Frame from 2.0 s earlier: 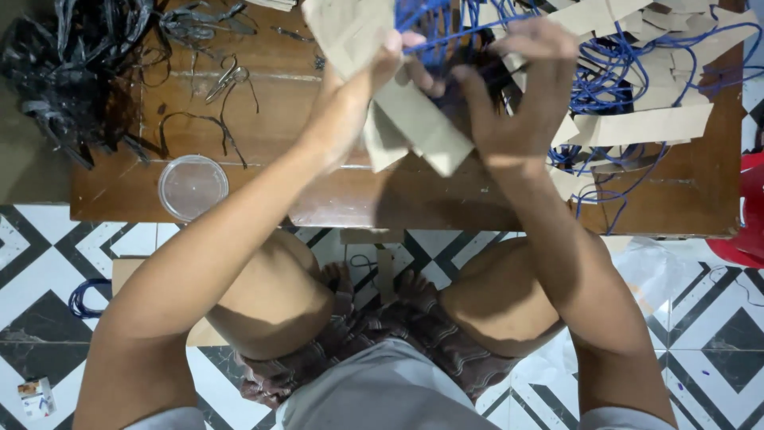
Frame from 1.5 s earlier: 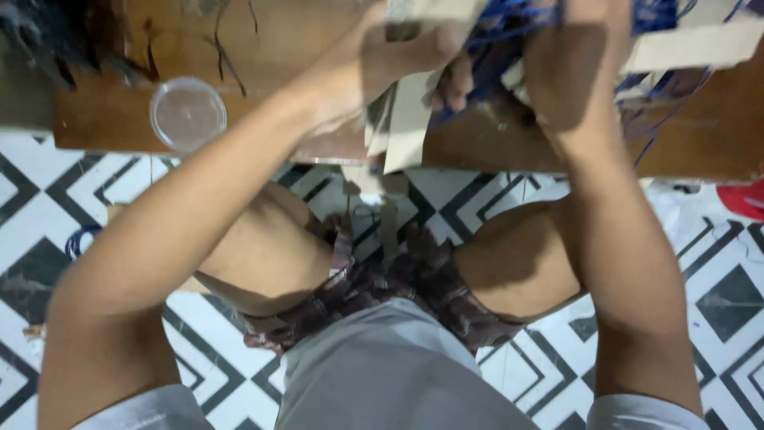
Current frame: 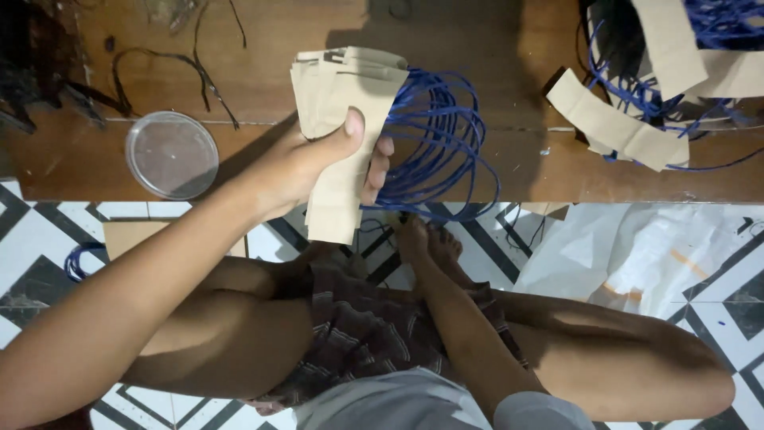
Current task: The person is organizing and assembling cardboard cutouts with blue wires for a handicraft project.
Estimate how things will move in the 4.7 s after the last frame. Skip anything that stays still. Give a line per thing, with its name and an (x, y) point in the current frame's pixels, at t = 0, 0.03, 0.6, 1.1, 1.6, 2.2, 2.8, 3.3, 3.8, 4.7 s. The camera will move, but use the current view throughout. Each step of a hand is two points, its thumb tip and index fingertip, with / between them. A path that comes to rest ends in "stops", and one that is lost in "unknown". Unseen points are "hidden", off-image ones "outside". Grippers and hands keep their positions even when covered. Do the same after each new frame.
bundle of cardboard strips with blue cord loops: (364, 137) (366, 134) (284, 49) outside (327, 7) (315, 48) (317, 74) (415, 140) (403, 162) (489, 70)
cardboard strip with blue cord loop: hidden hidden (380, 296) (314, 71) (349, 143) (362, 159) hidden hidden hidden hidden
left hand: (360, 119)/(384, 143) (362, 115)/(385, 141) (207, 5)/(332, 21) (329, 96)/outside (374, 74)/outside (373, 85)/(369, 70) (218, 88)/(349, 75) (402, 199)/(442, 151) (426, 210)/(436, 156) (326, 149)/(439, 148)
right hand: (399, 226)/(410, 215) (398, 225)/(407, 215) (423, 288)/(409, 263) (477, 90)/outside (387, 63)/(449, 15) (533, 13)/(532, 16) (438, 90)/outside (491, 114)/(458, 23) (404, 189)/(387, 59) (441, 123)/(434, 58)

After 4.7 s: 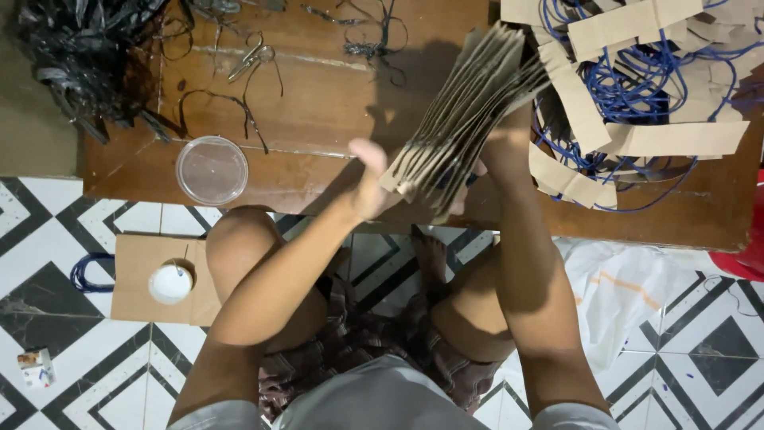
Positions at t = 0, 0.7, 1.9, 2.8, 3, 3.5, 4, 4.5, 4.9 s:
bundle of cardboard strips with blue cord loops: (466, 119) (510, 142) (508, 176) (447, 146) (437, 125) (442, 142) (416, 133) (396, 117) (394, 127)
cardboard strip with blue cord loop: (633, 20) (633, 20) hidden hidden hidden hidden hidden (602, 51) (436, 94)
left hand: (378, 147)/(440, 150) (468, 206)/(466, 189) (413, 189)/(464, 151) (464, 190)/(460, 172) (453, 167)/(459, 138) (447, 168)/(449, 140) (429, 134)/(427, 149) (394, 96)/(409, 113) (392, 94)/(422, 100)
right hand: (436, 159)/(433, 118) (471, 188)/(473, 170) (489, 116)/(494, 113) (481, 130)/(478, 93) (489, 131)/(500, 58) (408, 159)/(408, 130) (570, 102)/(588, 86) (611, 72)/(611, 59) (446, 134)/(453, 101)

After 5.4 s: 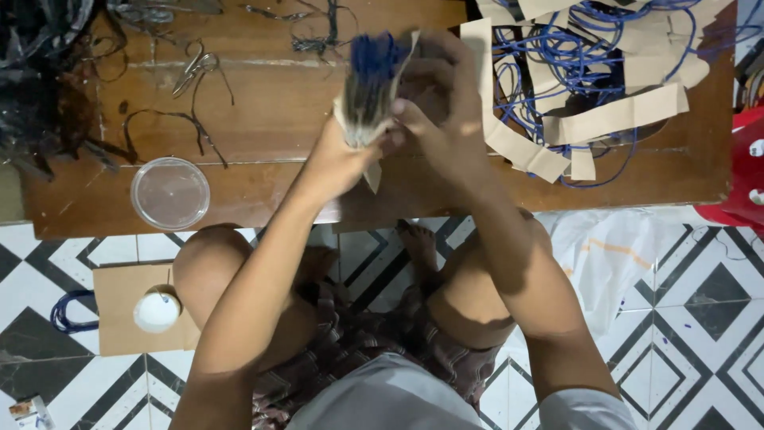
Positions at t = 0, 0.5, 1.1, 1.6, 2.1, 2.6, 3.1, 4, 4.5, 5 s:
bundle of cardboard strips with blue cord loops: (368, 102) (366, 117) (358, 110) (251, 107) (165, 57) (304, 60) (327, 75) (374, 76) (394, 99) (371, 100)
cardboard strip with blue cord loop: (400, 78) (419, 87) (386, 127) hidden hidden hidden hidden hidden hidden hidden
cardboard strip with blue cord loop: (479, 69) (479, 69) (479, 69) (479, 69) (479, 69) (479, 69) (447, 49) (372, 92) hidden hidden
left hand: (396, 142)/(385, 104) (384, 132)/(391, 103) (371, 123)/(387, 126) (273, 152)/(285, 101) (162, 42)/(147, 7) (293, 14)/(306, 27) (306, 46)/(361, 65) (418, 129)/(403, 72) (413, 134)/(399, 140) (387, 109)/(392, 100)
right hand: (388, 112)/(424, 44) (411, 92)/(423, 70) (365, 126)/(387, 51) (391, 126)/(393, 60) (488, 62)/(499, 33) (507, 18)/(537, 9) (456, 72)/outside (385, 124)/(408, 54) (381, 125)/(383, 60) (461, 88)/(470, 46)

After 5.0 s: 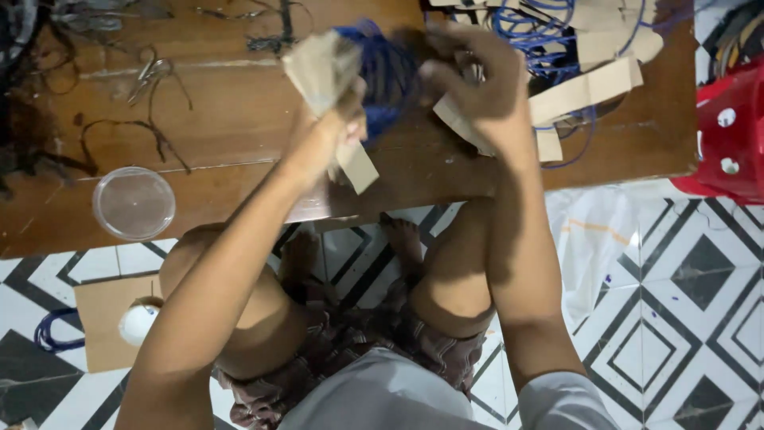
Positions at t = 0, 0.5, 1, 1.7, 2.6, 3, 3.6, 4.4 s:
bundle of cardboard strips with blue cord loops: (340, 96) (333, 89) (346, 82) (314, 75) (325, 94) (357, 136) (363, 128) (313, 92)
cardboard strip with blue cord loop: (466, 125) (457, 109) (385, 103) (296, 117) (293, 142) hidden hidden hidden
left hand: (357, 104)/(362, 95) (355, 79)/(360, 76) (387, 117)/(364, 80) (341, 73)/(347, 55) (319, 79)/(376, 62) (369, 140)/(390, 164) (375, 146)/(397, 151) (322, 66)/(344, 82)
right hand: (428, 79)/(433, 36) (438, 123)/(454, 82) (423, 54)/(408, 52) (436, 36)/(450, 15) (413, 62)/(424, 17) (404, 105)/(390, 69) (415, 96)/(388, 42) (502, 55)/(513, 32)

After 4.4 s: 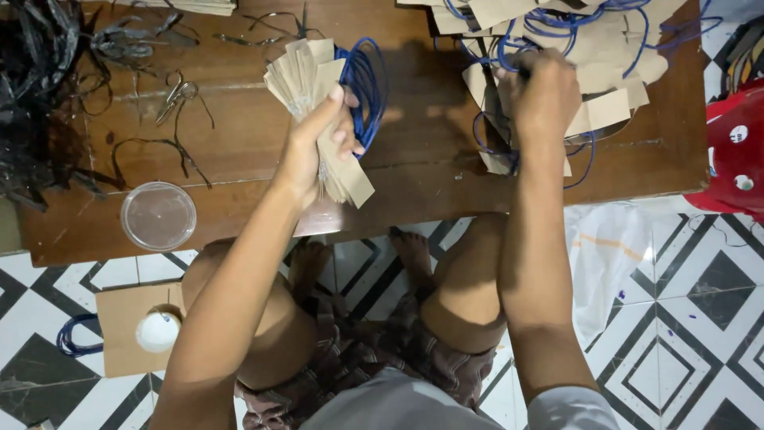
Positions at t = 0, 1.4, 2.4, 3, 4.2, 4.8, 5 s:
bundle of cardboard strips with blue cord loops: (325, 113) (356, 69) (300, 81) (334, 99) (276, 88) (303, 83) (341, 119)
cardboard strip with blue cord loop: hidden (405, 64) (368, 118) (350, 108) hidden hidden hidden
cardboard strip with blue cord loop: hidden hidden hidden hidden (451, 131) (394, 142) (371, 129)
left hand: (334, 90)/(354, 104) (386, 106)/(373, 70) (326, 97)/(318, 36) (355, 115)/(373, 80) (250, 54)/(278, 40) (303, 56)/(340, 51) (333, 86)/(389, 76)
right hand: (507, 75)/(517, 53) (457, 58)/(426, 83) (425, 81)/(400, 96) (414, 71)/(424, 59) (435, 92)/(430, 112) (588, 104)/(544, 170) (517, 90)/(505, 96)

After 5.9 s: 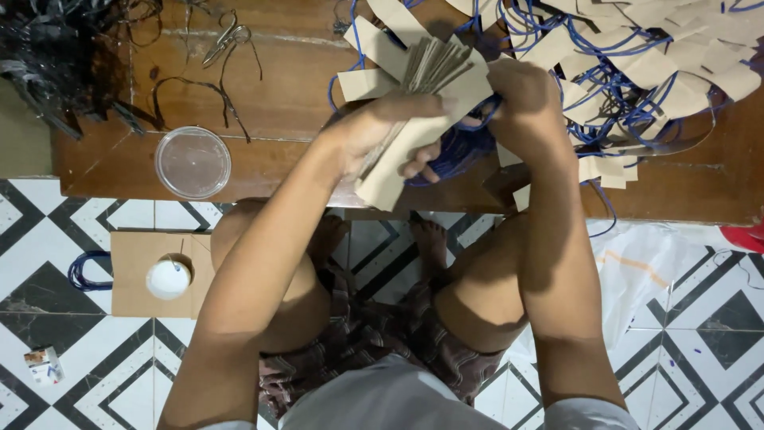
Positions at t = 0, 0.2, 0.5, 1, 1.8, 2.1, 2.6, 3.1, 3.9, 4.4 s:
bundle of cardboard strips with blue cord loops: (424, 113) (415, 108) (424, 121) (478, 77) (464, 65) (508, 97) (515, 136) (468, 124) (442, 74) (445, 75)
left hand: (443, 108)/(452, 134) (436, 90)/(447, 128) (445, 112)/(440, 149) (374, 64)/(475, 72) (449, 87)/(476, 120) (502, 186)/(505, 148) (456, 197)/(487, 176) (475, 157)/(474, 90) (467, 110)/(463, 77) (435, 115)/(444, 92)
right hand: (484, 104)/(478, 76) (461, 114)/(456, 68) (460, 102)/(456, 77) (457, 114)/(459, 80) (487, 94)/(483, 79) (495, 79)/(481, 77) (479, 63)/(487, 73) (484, 63)/(493, 68) (480, 78)/(505, 11) (447, 102)/(457, 29)

